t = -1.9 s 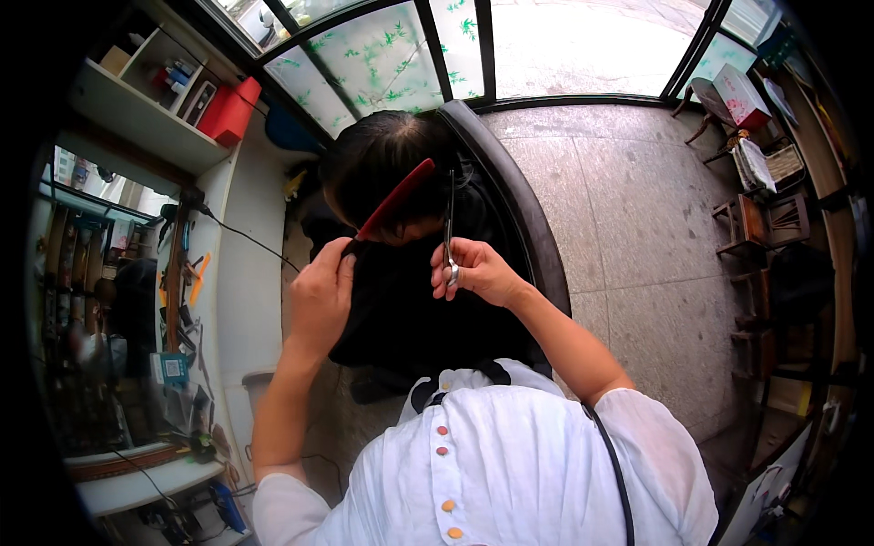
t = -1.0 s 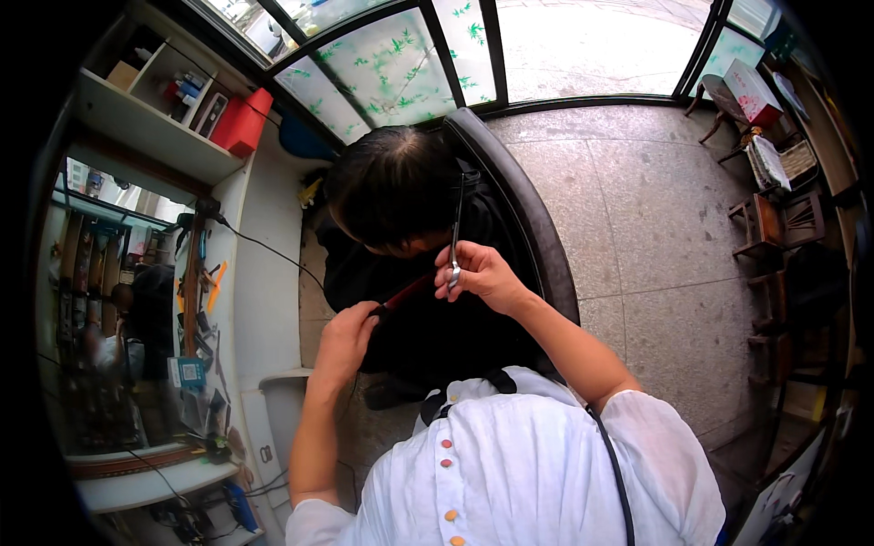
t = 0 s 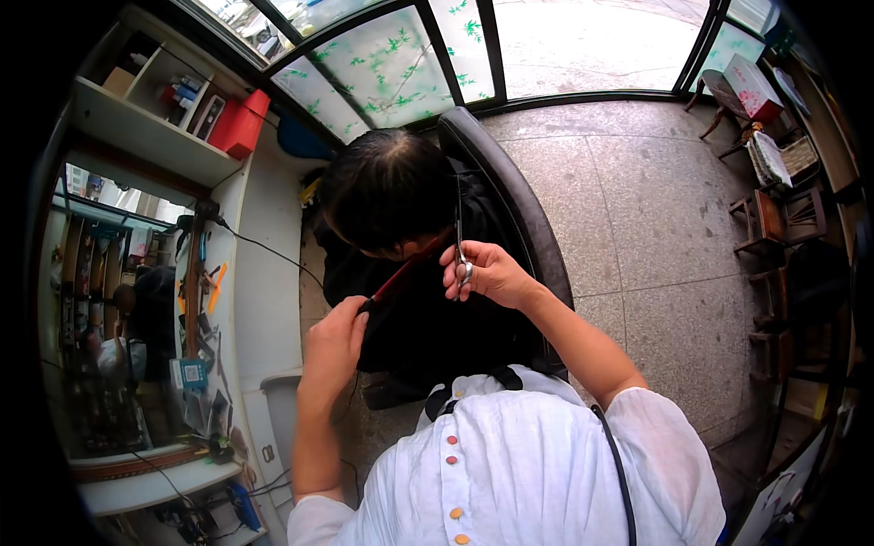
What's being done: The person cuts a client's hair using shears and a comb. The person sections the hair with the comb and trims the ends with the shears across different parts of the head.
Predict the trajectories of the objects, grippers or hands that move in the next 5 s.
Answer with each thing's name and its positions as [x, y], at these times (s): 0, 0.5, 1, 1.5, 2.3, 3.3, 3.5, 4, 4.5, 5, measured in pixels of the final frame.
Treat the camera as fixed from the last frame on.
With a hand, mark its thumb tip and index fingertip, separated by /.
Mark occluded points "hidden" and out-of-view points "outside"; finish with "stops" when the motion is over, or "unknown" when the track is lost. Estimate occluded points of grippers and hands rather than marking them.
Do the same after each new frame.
red comb with black handle: [399, 276] [440, 259] [409, 275] [445, 255] [439, 221] [407, 242] [403, 227] [443, 234] [444, 175] [427, 164]
silver hair shears: [459, 240] [470, 261] [454, 251] [457, 273] [478, 237] [476, 242] [469, 266] [444, 262] [446, 263] [451, 265]
left hand: [365, 313]/[364, 299] [424, 289]/[419, 282] [374, 319]/[370, 305] [425, 291]/[419, 281] [428, 268]/[422, 256] [366, 256]/[377, 238] [372, 224]/[384, 209] [392, 219]/[405, 203] [398, 178]/[416, 161] [393, 162]/[404, 148]
right hand: [455, 266]/[445, 261] [459, 293]/[446, 281] [447, 279]/[440, 272] [452, 305]/[442, 289] [471, 260]/[455, 256] [467, 264]/[455, 259] [460, 297]/[451, 287] [445, 288]/[442, 271] [451, 298]/[450, 271] [459, 302]/[463, 271]

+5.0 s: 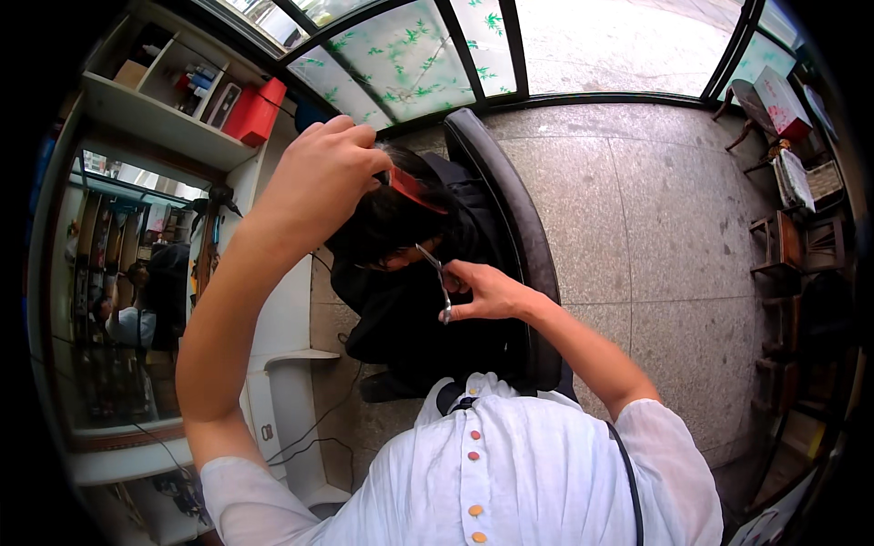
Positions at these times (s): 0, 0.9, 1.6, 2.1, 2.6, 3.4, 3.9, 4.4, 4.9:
red comb with black handle: [406, 186] [401, 214] [397, 171] [403, 186] [409, 229] [411, 166] [382, 159] [452, 234] [403, 219]
silver hair shears: [440, 277] [458, 244] [467, 247] [465, 226] [471, 233] [460, 260] [483, 233] [542, 280] [598, 261]
left hand: [370, 183]/[382, 168] [372, 203]/[383, 194] [370, 169]/[378, 150] [363, 172]/[373, 159] [375, 210]/[387, 199] [383, 164]/[391, 150] [350, 204]/[344, 196] [430, 274]/[429, 269] [369, 275]/[370, 253]
right hand: [444, 315]/[453, 283] [451, 283]/[448, 264] [459, 285]/[456, 263] [465, 263]/[461, 245] [460, 259]/[453, 243] [452, 298]/[445, 275] [470, 264]/[464, 250] [525, 320]/[519, 297] [591, 301]/[577, 284]

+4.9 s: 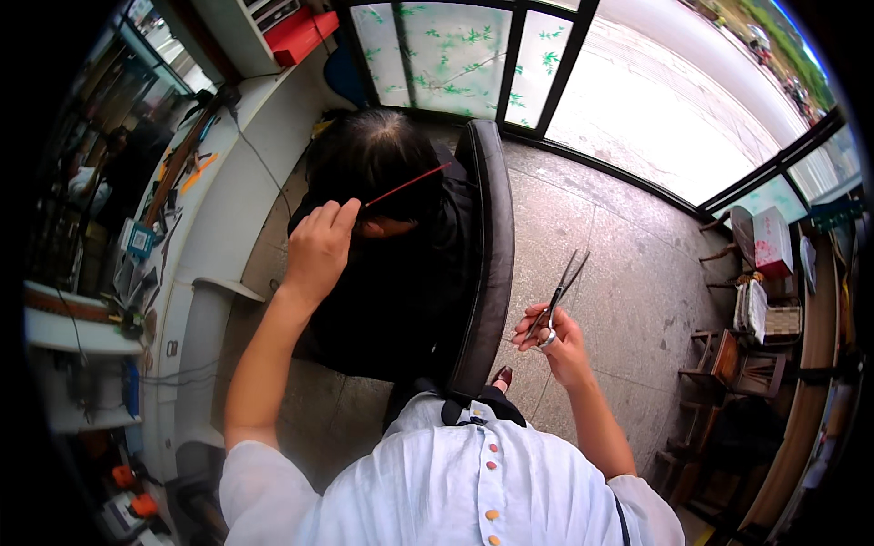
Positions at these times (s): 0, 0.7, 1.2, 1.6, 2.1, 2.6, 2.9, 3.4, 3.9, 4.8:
red comb with black handle: [402, 187] [417, 205] [406, 207] [408, 196] [406, 201] [420, 259] [388, 273] [384, 198] [423, 236] [406, 249]
silver hair shears: [557, 298] [616, 306] [561, 275] [550, 253] [533, 218] [439, 263] [433, 222] [451, 211] [439, 263] [435, 265]
left hand: [347, 224]/[357, 204] [387, 245]/[389, 232] [383, 250]/[381, 231] [390, 248]/[387, 226] [392, 253]/[387, 234] [394, 299]/[390, 285] [369, 319]/[362, 306] [371, 250]/[364, 237] [395, 282]/[391, 266] [385, 289]/[381, 275]
right hand: [539, 330]/[530, 312] [602, 331]/[596, 319] [552, 316]/[542, 294] [550, 291]/[534, 277] [546, 253]/[526, 241] [457, 297]/[440, 282] [441, 260]/[427, 248] [463, 246]/[445, 243] [455, 298]/[434, 283] [441, 298]/[424, 285]

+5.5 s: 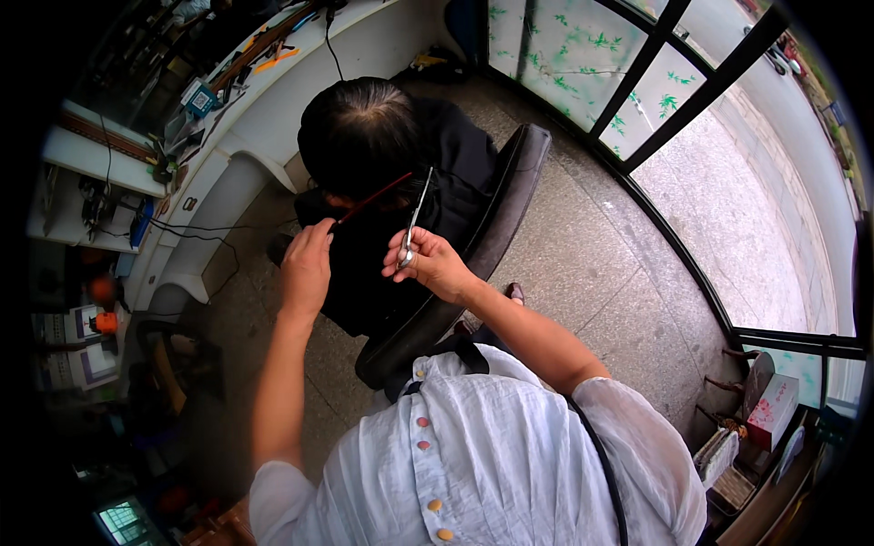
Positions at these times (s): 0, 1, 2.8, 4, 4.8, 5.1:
red comb with black handle: [370, 199] [373, 204] [382, 199] [389, 254] [387, 233] [379, 223]
silver hair shears: [412, 224] [424, 220] [444, 207] [419, 215] [421, 214] [436, 200]
left hand: [329, 239]/[331, 222] [334, 240]/[336, 224] [350, 243]/[348, 228] [360, 289]/[359, 273] [365, 277]/[360, 262] [349, 272]/[345, 256]
right hand: [399, 251]/[393, 241] [407, 249]/[397, 241] [430, 242]/[419, 236] [420, 243]/[407, 245] [429, 247]/[416, 244] [439, 225]/[427, 226]

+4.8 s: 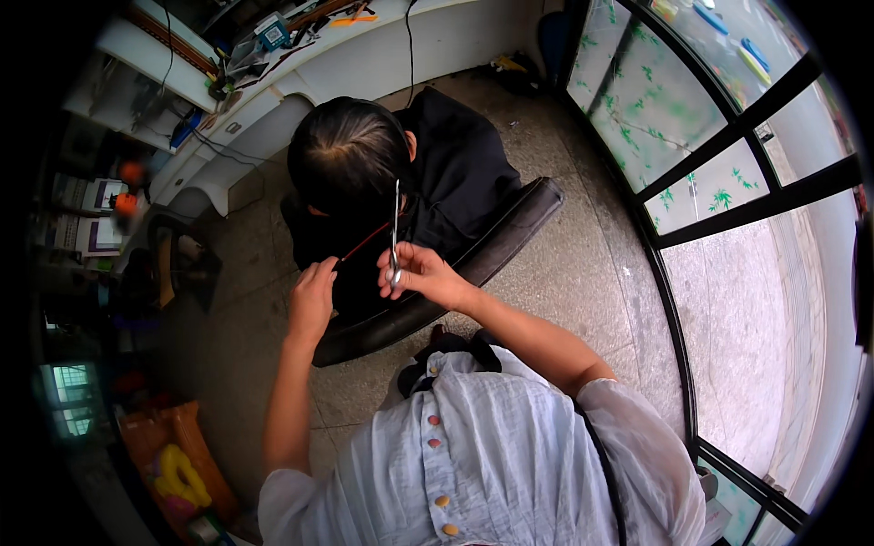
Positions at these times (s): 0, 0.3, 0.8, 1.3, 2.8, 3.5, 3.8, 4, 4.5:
red comb with black handle: [366, 242] [356, 235] [380, 245] [364, 207] [364, 271] [369, 239] [359, 253] [351, 221] [380, 239]
silver hair shears: [395, 240] [413, 231] [391, 257] [412, 234] [406, 223] [450, 207] [416, 209] [416, 217] [432, 244]
left hand: [333, 275]/[333, 260] [314, 270]/[316, 255] [343, 275]/[344, 260] [331, 253]/[330, 237] [324, 288]/[327, 275] [333, 267]/[336, 253] [317, 274]/[319, 262] [312, 255]/[312, 240] [342, 272]/[346, 256]
right hand: [388, 275]/[382, 265] [406, 257]/[397, 253] [396, 282]/[382, 277] [415, 258]/[401, 256] [438, 248]/[438, 233] [488, 230]/[478, 215] [454, 225]/[449, 215] [454, 232]/[450, 222] [446, 281]/[437, 272]

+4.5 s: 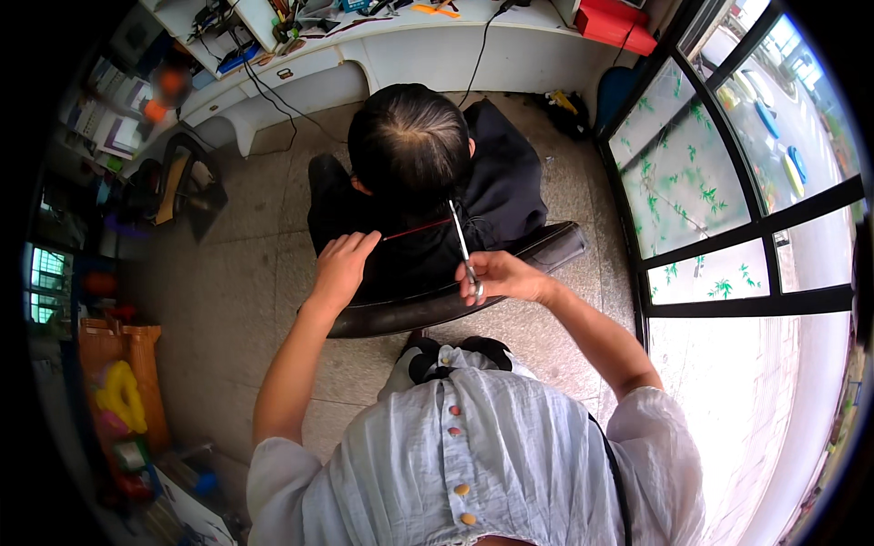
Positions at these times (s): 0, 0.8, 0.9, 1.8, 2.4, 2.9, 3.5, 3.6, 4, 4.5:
red comb with black handle: [412, 231] [425, 238] [410, 243] [421, 235] [420, 224] [416, 201] [416, 228] [421, 208] [436, 209] [411, 234]
silver hair shears: [464, 253] [438, 249] [452, 210] [448, 226] [465, 236] [465, 224] [470, 205] [473, 211] [495, 211] [468, 231]
left hand: [366, 250]/[374, 236] [381, 257]/[383, 243] [373, 263]/[378, 249] [376, 254]/[381, 241] [380, 255]/[383, 240] [374, 246]/[375, 227] [378, 264]/[379, 249] [379, 251]/[378, 234] [402, 257]/[402, 237] [373, 269]/[373, 254]
right hand: [468, 291]/[460, 279] [438, 285]/[428, 271] [440, 244]/[434, 238] [435, 256]/[425, 251] [450, 271]/[439, 260] [461, 254]/[447, 250] [468, 233]/[455, 233] [472, 238]/[459, 236] [485, 241]/[469, 238] [468, 252]/[454, 251]

